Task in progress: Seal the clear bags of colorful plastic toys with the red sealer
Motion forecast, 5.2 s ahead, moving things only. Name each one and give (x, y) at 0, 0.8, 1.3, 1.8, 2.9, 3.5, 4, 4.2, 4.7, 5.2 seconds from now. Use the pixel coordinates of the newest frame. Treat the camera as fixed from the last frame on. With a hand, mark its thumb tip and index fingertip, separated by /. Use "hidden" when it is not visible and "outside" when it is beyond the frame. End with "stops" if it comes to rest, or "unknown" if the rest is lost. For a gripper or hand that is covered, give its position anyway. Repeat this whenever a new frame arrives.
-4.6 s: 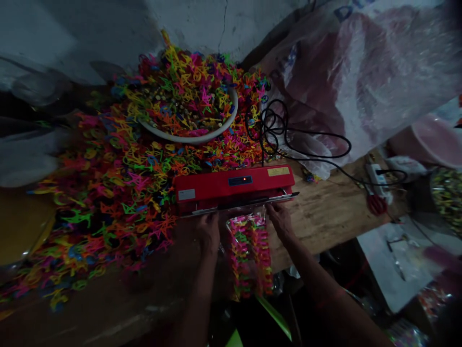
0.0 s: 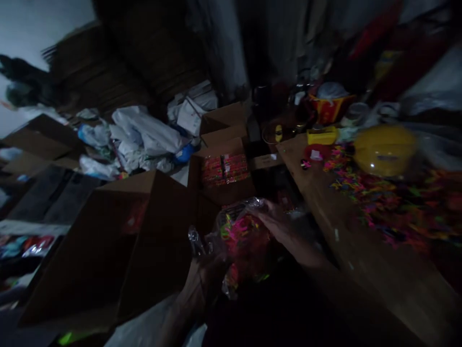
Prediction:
clear bag of pink, green and yellow toys: (242, 243) (229, 308) (224, 315) (208, 283) (169, 261) (181, 232) (243, 208) (282, 216) (419, 229) outside
left hand: (225, 265)/(233, 267) outside outside (183, 326)/(189, 331) (145, 267)/(159, 279) (175, 235)/(174, 214) (228, 188)/(232, 186) (275, 193)/(281, 193) (404, 217)/(404, 224) outside/(457, 269)
right hand: (249, 208)/(252, 205) (249, 264)/(242, 253) (239, 259)/(235, 262) (220, 229)/(220, 228) (182, 238)/(184, 242) (168, 201)/(170, 210) (286, 187)/(276, 178) (327, 207)/(317, 199) outside outside

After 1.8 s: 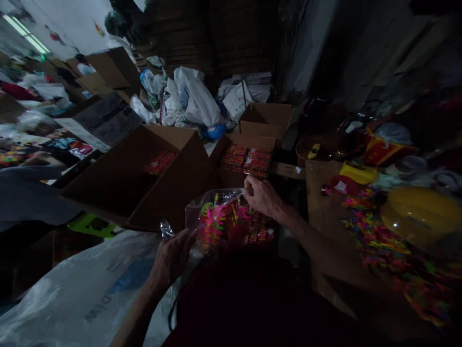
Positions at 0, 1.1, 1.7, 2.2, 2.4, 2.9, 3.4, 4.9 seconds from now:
clear bag of pink, green and yellow toys: (220, 222) (199, 193) (218, 177) (267, 186) (296, 209) (419, 285) outside outside
left hand: (195, 236)/(195, 244) (180, 189)/(183, 203) (209, 179)/(212, 165) (264, 164)/(266, 166) (299, 188)/(304, 191) (409, 268)/(405, 275) (454, 341)/(436, 340) outside
right hand: (244, 191)/(244, 191) (217, 181)/(214, 186) (223, 148)/(221, 156) (313, 187)/(306, 177) (340, 221)/(334, 211) (461, 316)/outside outside outside

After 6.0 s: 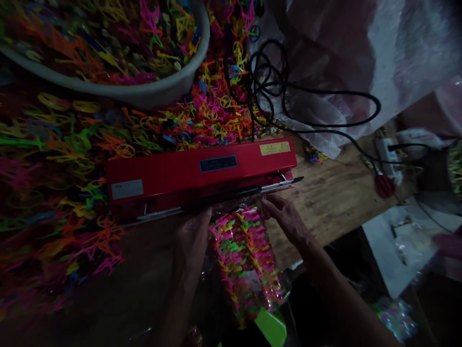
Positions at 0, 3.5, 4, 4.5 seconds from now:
clear bag of pink, green and yellow toys: (244, 260) (235, 250) hidden hidden
left hand: (210, 211)/(211, 216) (189, 216)/(193, 223) unknown
right hand: (262, 201)/(266, 212) (218, 177)/(231, 185) (222, 198)/(229, 202) (227, 194)/(235, 203)

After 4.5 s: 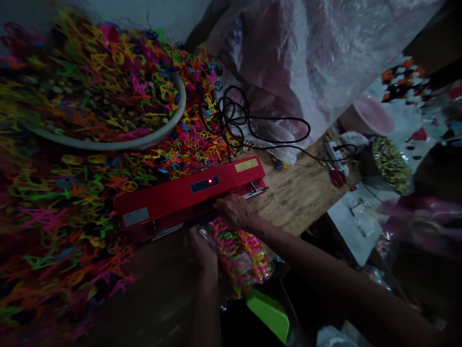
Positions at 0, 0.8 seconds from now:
right hand: (214, 207)/(221, 212) (240, 208)/(234, 214)

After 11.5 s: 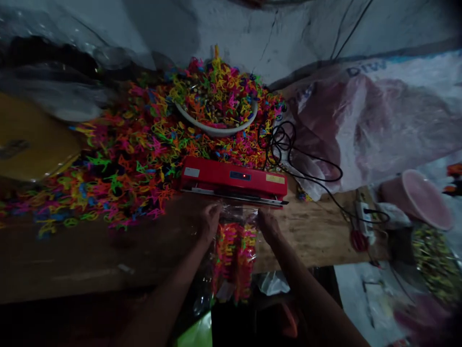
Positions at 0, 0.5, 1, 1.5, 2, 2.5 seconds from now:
clear bag of pink and orange toys: (235, 254) (234, 238) stops
left hand: (223, 205)/(222, 208) (213, 192)/(218, 196) (213, 193)/(212, 197) (209, 190)/(210, 192) (199, 198)/(199, 197) (217, 189)/(215, 190)
right hand: (258, 211)/(256, 218) (268, 198)/(265, 204) (259, 200)/(258, 208) (261, 197)/(257, 204) (234, 194)/(234, 196) (235, 194)/(236, 196)

